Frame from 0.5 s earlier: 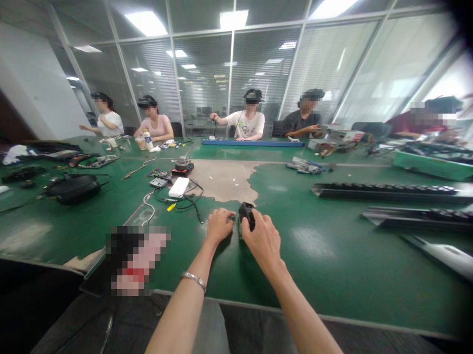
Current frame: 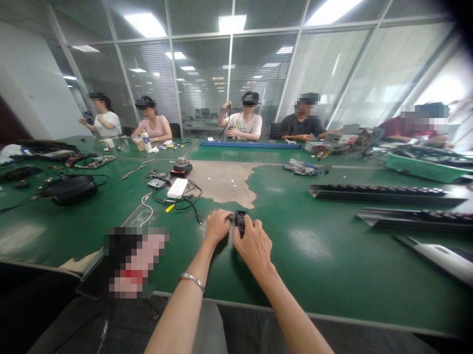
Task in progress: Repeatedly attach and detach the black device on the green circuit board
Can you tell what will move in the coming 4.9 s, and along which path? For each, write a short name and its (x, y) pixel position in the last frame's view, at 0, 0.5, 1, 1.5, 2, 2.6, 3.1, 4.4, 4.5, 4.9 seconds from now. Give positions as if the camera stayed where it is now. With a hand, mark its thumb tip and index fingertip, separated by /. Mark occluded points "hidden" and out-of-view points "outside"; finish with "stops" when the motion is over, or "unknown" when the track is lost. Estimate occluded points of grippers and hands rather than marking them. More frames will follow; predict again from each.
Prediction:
black device casing: (240, 222) (241, 223) (242, 220) (269, 218) (267, 226) (267, 226) (267, 227) (243, 221) stops
right hand: (239, 227)/(246, 219) (238, 229)/(252, 215) (242, 228)/(251, 213) (271, 224)/(280, 211) (267, 233)/(276, 221) (268, 231)/(275, 219) (266, 233)/(274, 220) (241, 228)/(251, 215) stops

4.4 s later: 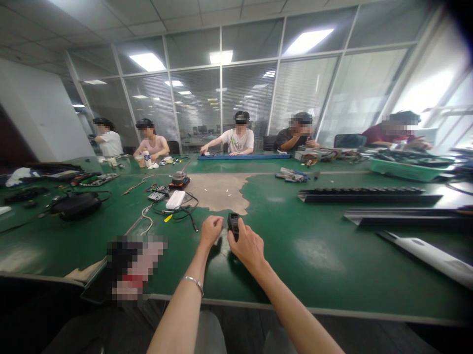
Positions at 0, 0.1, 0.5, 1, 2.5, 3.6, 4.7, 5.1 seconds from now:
black device casing: (234, 225) (234, 226) (234, 227) (235, 231) (257, 222) (252, 227) (247, 229) (245, 227)
left hand: (221, 220)/(225, 219) (222, 221)/(225, 220) (223, 223)/(226, 219) (220, 223)/(225, 218) (238, 247)/(221, 211) (241, 248)/(225, 211) (236, 246)/(222, 213) (238, 253)/(223, 214)
right hand: (232, 231)/(241, 219) (232, 233)/(241, 219) (231, 233)/(239, 219) (234, 232)/(240, 224) (259, 225)/(265, 219) (251, 231)/(259, 227) (245, 235)/(252, 226) (244, 234)/(249, 224)

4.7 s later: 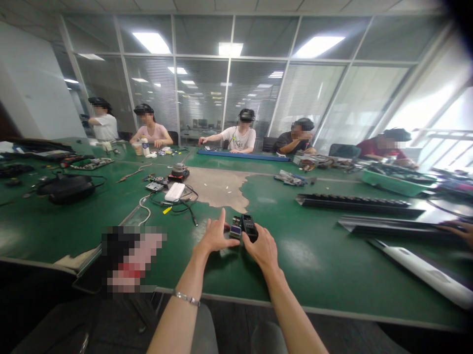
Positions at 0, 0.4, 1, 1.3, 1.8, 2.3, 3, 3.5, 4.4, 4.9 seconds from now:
black device casing: (249, 227) (247, 225) (247, 220) (237, 220) (234, 221) (235, 226) (244, 214) (256, 227) (255, 227) (253, 222)
left hand: (238, 243)/(225, 209) (239, 250)/(226, 210) (235, 246)/(223, 211) (218, 226)/(216, 206) (221, 223)/(221, 215) (226, 229)/(227, 222) (225, 230)/(227, 220) (230, 230)/(229, 221) stops
right hand: (247, 233)/(254, 225) (246, 232)/(251, 222) (250, 226)/(256, 217) (237, 226)/(244, 218) (234, 227)/(241, 218) (232, 233)/(242, 230) (244, 219)/(249, 221) (256, 232)/(262, 232) (255, 234)/(262, 237) (253, 227)/(257, 230)

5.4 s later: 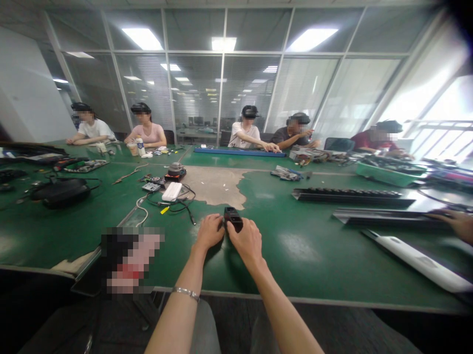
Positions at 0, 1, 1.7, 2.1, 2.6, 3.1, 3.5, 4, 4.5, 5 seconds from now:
black device casing: (234, 218) (231, 222) (251, 213) (251, 223) (250, 223) (251, 220) (233, 217) (231, 223) (232, 222) (250, 214)
right hand: (233, 223)/(239, 224) (229, 230)/(237, 231) (249, 220)/(255, 219) (251, 229)/(257, 229) (248, 230)/(258, 229) (251, 224)/(256, 228) (231, 221)/(239, 225) (229, 230)/(238, 231) (229, 228)/(237, 229) (250, 221)/(255, 219)

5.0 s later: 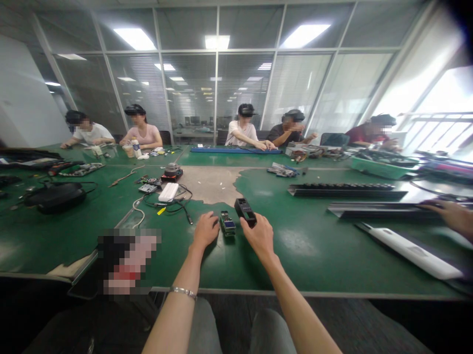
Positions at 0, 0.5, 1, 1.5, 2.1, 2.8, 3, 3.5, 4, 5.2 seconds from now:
black device casing: (245, 211) (247, 220) (247, 221) (240, 214) (229, 214) (227, 221) (227, 222) (227, 221) (227, 220) (247, 219)
right hand: (245, 219)/(250, 216) (246, 226)/(253, 226) (245, 228)/(254, 225) (240, 218)/(243, 219) (227, 217)/(234, 219) (227, 229)/(234, 229) (226, 229)/(234, 230) (225, 228)/(234, 228) (224, 227)/(233, 228) (246, 225)/(255, 224)

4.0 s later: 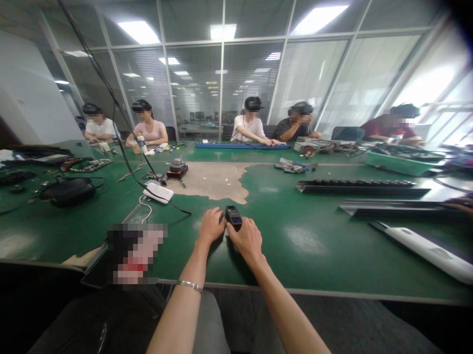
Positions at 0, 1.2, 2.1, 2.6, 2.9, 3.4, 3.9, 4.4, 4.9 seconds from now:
black device casing: (234, 216) (254, 215) (254, 217) (240, 209) (236, 212) (234, 212) (233, 218) stops
right hand: (231, 224)/(240, 224) (252, 221)/(262, 220) (253, 221)/(260, 221) (239, 213)/(245, 214) (235, 216)/(242, 215) (232, 217)/(240, 218) (230, 226)/(245, 214) (230, 224)/(237, 220) (230, 225)/(238, 225)

